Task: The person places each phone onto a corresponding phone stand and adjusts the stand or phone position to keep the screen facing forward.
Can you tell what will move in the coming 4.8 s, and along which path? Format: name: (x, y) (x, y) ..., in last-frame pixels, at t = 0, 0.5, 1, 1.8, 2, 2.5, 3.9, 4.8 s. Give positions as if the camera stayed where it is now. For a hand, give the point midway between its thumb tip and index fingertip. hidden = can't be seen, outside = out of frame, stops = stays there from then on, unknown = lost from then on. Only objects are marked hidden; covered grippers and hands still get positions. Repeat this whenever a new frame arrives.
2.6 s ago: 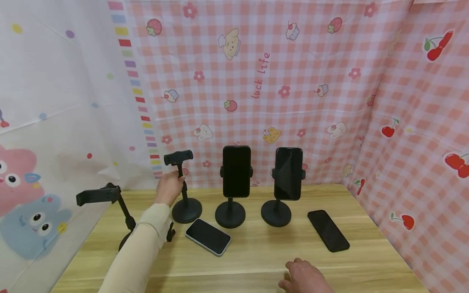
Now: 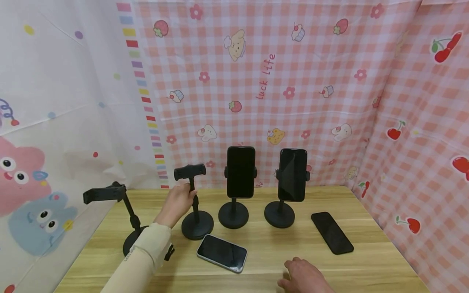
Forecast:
right hand: (279, 273) (277, 270) (267, 259) (247, 252) (242, 253) (234, 251) (227, 254) (229, 256)

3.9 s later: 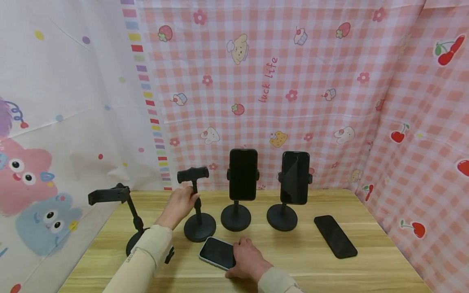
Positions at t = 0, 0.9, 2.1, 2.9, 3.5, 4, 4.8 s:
phone with light blue case: (224, 256) (224, 256) (226, 260) (225, 254) (225, 251) (226, 245) (227, 237)
right hand: (229, 256) (231, 259) (235, 263) (235, 262) (235, 259) (235, 253) (234, 244)

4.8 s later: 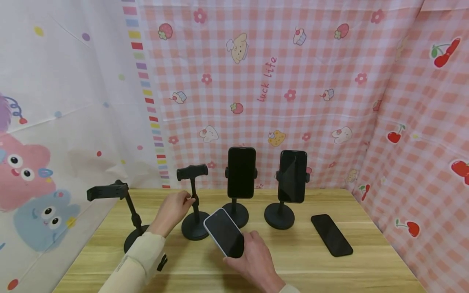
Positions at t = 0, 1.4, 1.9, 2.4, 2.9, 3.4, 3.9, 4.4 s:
phone with light blue case: (224, 234) (215, 219) (211, 212) (207, 204) (204, 195) (200, 187) (197, 180) (195, 178)
left hand: (194, 197) (179, 188) (179, 179) (184, 174) (184, 173) (187, 176) stops
right hand: (231, 241) (220, 225) (215, 219) (212, 211) (208, 204) (204, 196) (200, 189) (198, 187)

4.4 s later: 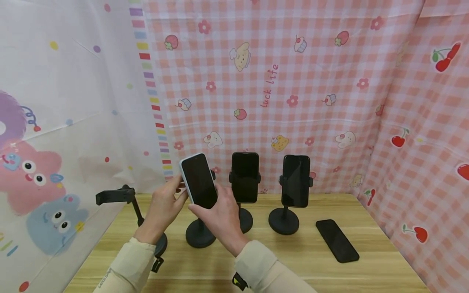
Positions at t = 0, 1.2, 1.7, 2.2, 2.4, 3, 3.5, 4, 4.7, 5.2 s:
right hand: (202, 190) (202, 187) (202, 187) (204, 184) (203, 184) (202, 184) (203, 185) (206, 180) (210, 171) (209, 173)

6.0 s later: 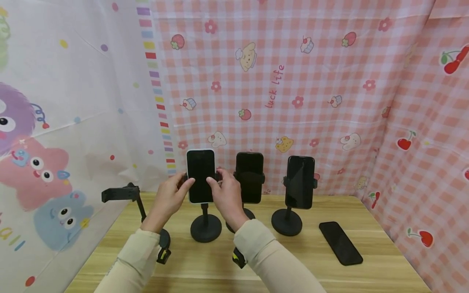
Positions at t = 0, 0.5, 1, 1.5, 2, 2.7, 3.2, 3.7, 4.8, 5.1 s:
left hand: (194, 179) (194, 177) (193, 178) (194, 177) (194, 175) (193, 178) (192, 189) (192, 190) (193, 206) (194, 213)
right hand: (212, 172) (212, 172) (211, 172) (211, 172) (212, 173) (212, 179) (212, 190) (213, 195) (228, 218) (239, 228)

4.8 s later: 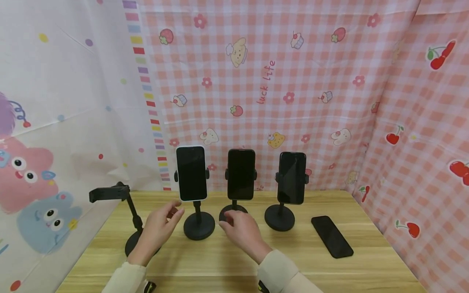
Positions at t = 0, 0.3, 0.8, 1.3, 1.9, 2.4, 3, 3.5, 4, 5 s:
black phone stand with long clamp: (136, 220) (136, 220) (136, 220) (136, 220) (136, 220) (136, 220) (136, 220) (136, 220) (137, 220) (148, 222)
left hand: (185, 204) (186, 212) (185, 231) (179, 243) (165, 247) (146, 239) (140, 220) (142, 217) (141, 216) (154, 219)
right hand: (221, 215) (232, 225) (251, 238) (274, 249) (293, 272) (299, 279) stops

